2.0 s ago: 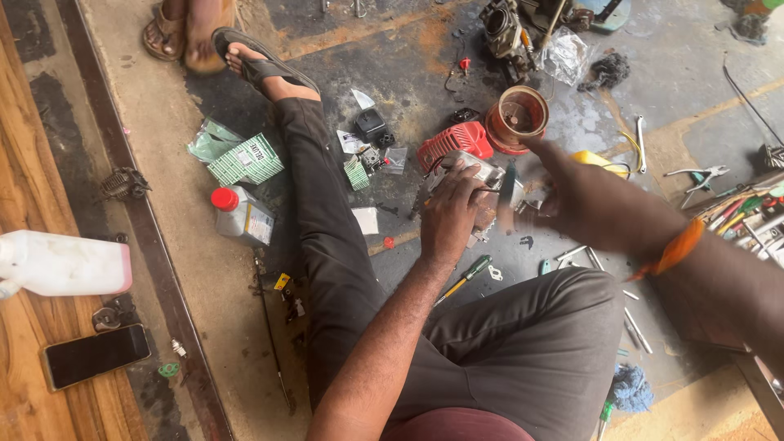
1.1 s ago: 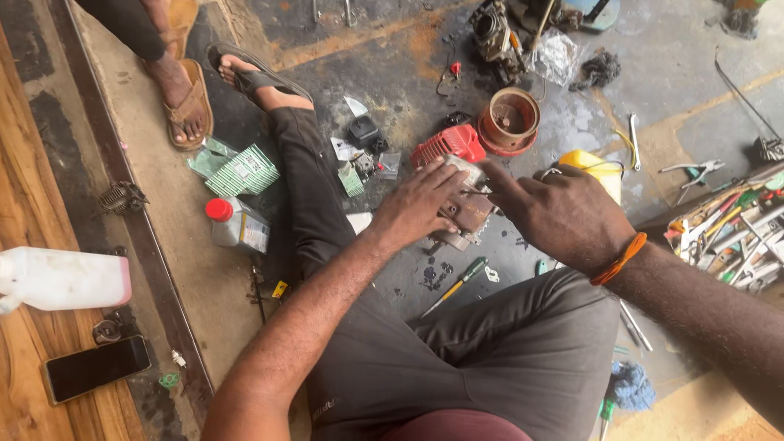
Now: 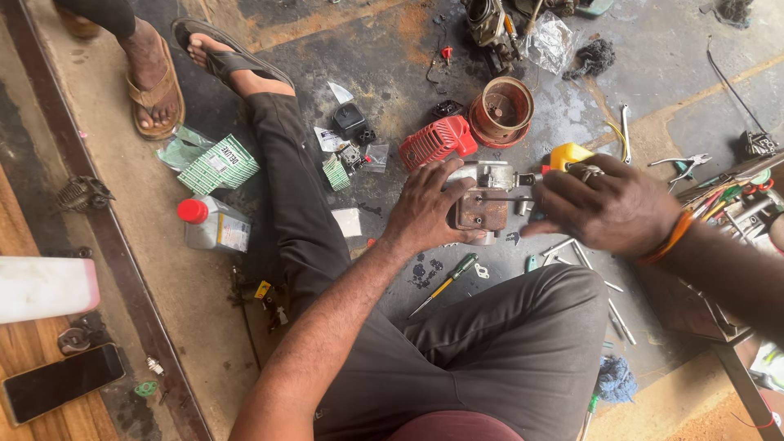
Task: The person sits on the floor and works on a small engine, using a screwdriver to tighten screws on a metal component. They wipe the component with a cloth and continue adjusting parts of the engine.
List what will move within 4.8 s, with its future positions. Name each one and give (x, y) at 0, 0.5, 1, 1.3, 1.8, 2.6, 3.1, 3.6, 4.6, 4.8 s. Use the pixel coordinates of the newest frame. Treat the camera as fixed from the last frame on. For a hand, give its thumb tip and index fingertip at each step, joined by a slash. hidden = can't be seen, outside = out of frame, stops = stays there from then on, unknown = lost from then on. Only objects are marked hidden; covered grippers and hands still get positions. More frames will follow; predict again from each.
teal T-handle screwdriver: (514, 201) (513, 199) (505, 202) (506, 201) (498, 199) (493, 200) (502, 201) (507, 200) (542, 201) (529, 200)
right hand: (527, 225)/(545, 184) (494, 233)/(461, 208) (515, 221)/(513, 208) (548, 166)/(562, 171) (510, 238)/(498, 198) (515, 249)/(500, 239) (507, 178)/(526, 165) (558, 200)/(524, 196) (516, 210)/(556, 168) (526, 207)/(560, 193)

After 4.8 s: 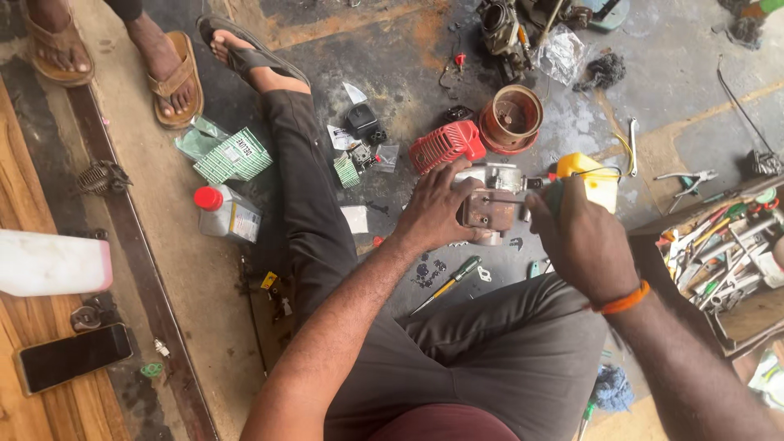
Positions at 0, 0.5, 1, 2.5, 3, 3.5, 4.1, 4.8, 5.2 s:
teal T-handle screwdriver: (529, 202) (536, 217) (528, 222) (517, 211) (510, 213) (519, 217) (506, 219) (501, 217) (500, 211)
left hand: (481, 238)/(476, 182) (484, 230)/(477, 176) (487, 234)/(477, 178) (490, 236)/(478, 179) (489, 236)/(473, 181) (490, 239)/(475, 184) stops
right hand: (526, 209)/(560, 196) (556, 227)/(561, 218) (547, 241)/(558, 224) (609, 241)/(548, 223) (605, 218)/(530, 235) (548, 224)/(547, 202) (554, 233)/(529, 218) (527, 230)/(519, 212) (518, 207)/(537, 225)

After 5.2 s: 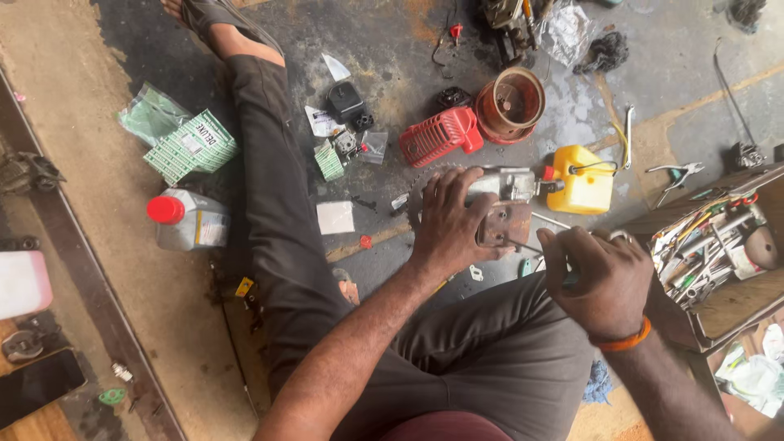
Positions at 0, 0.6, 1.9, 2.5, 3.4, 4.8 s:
small metal engine with rusty muffler: (492, 208) (484, 191) (483, 197) (476, 197) (447, 243) (484, 228)
teal T-handle screwdriver: (534, 250) (528, 238) (566, 317) stops
left hand: (506, 253)/(491, 198) (502, 236)/(481, 190) (489, 232)/(493, 169) (477, 225)/(474, 151) (506, 241)/(457, 199) (510, 218)/(489, 189)
right hand: (545, 232)/(565, 255) (544, 238)/(560, 257) (472, 235)/(460, 232) (475, 238)/(461, 234) (509, 273)/(475, 256) (523, 268)/(494, 251)

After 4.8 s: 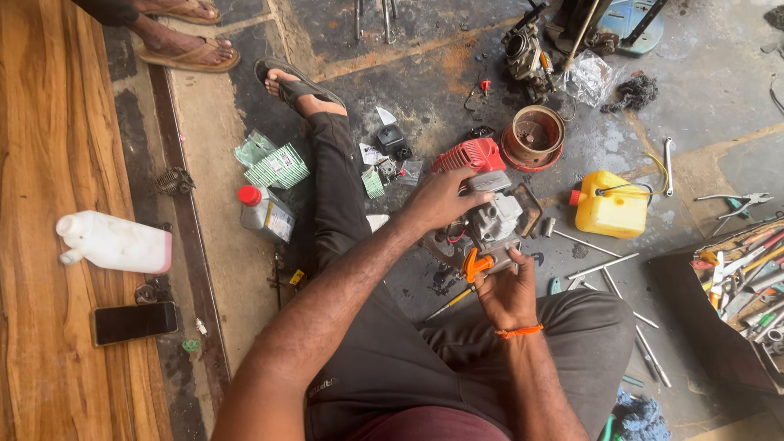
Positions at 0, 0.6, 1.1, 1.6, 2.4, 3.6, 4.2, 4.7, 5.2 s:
small metal engine with rusty muffler: (484, 220) (483, 234) (477, 235) (477, 235) (486, 241) (454, 231) stops
left hand: (490, 199)/(479, 184) (485, 228)/(473, 190) (397, 224)/(361, 199) (352, 264)/(332, 265) (452, 207)/(463, 215) (462, 266)/(427, 237) (387, 282)/(341, 252) (318, 342)/(331, 352) (352, 282)/(312, 280)
right hand: (514, 249)/(494, 240) (505, 259)/(478, 269) (544, 296)/(585, 270) (627, 317)/(624, 314) (482, 291)/(514, 256) (491, 240)/(494, 221) (565, 306)/(595, 287) (604, 298)/(626, 306) (557, 317)/(593, 303)

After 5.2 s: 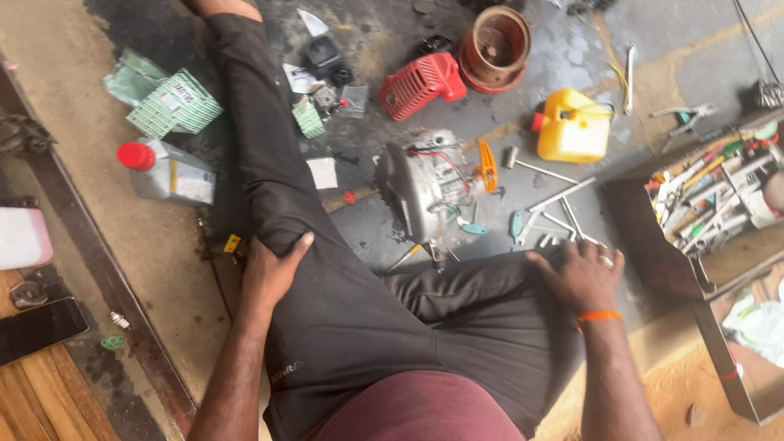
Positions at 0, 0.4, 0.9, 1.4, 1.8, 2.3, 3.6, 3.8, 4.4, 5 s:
small white gasket: (462, 222) (462, 222) (468, 224) (504, 209) (512, 247) (498, 255) (469, 168) (471, 165) (515, 185) (497, 209)
left hand: (309, 236)/(259, 232) (314, 229)/(252, 225) (314, 224)/(258, 223) (343, 242)/(304, 215) (464, 169)/(450, 114) (410, 106)/(407, 124) (449, 172)/(418, 121) (449, 170)/(419, 118) (473, 186)/(455, 196) (490, 227)/(491, 230)
right hand: (531, 259)/(566, 241) (482, 219)/(477, 214) (468, 224)/(472, 215) (496, 216)/(491, 204) (510, 250)/(500, 240) (501, 256)/(493, 251) (462, 172)/(473, 159) (462, 172)/(473, 159) (510, 200)/(519, 188) (506, 211)/(497, 204)

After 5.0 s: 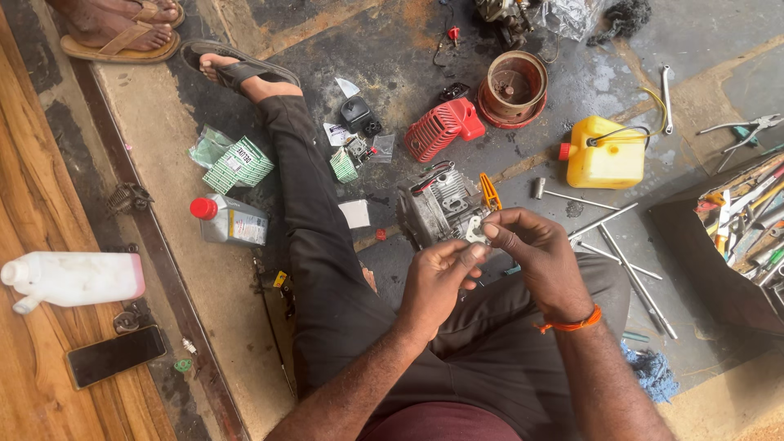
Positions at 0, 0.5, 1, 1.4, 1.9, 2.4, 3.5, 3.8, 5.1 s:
small white gasket: (477, 230) (463, 203) (459, 201) (452, 203) (456, 203) (447, 207) (447, 207) (447, 207) hidden
left hand: (478, 247)/(485, 250) (455, 204)/(456, 205) (450, 202)/(445, 199) (437, 205)/(404, 181) (452, 207)/(399, 166) (421, 208)/(373, 186) (369, 142)/(371, 133) (368, 132)/(357, 120) (166, 374)/(153, 370)
right hand: (490, 232)/(485, 227) (473, 212)/(478, 192) (468, 206)/(469, 194) (467, 201)/(467, 193) (461, 203)/(466, 191) (463, 197)/(470, 183) (582, 270)/(606, 264) (585, 271)/(609, 265) (341, 159)/(361, 147)

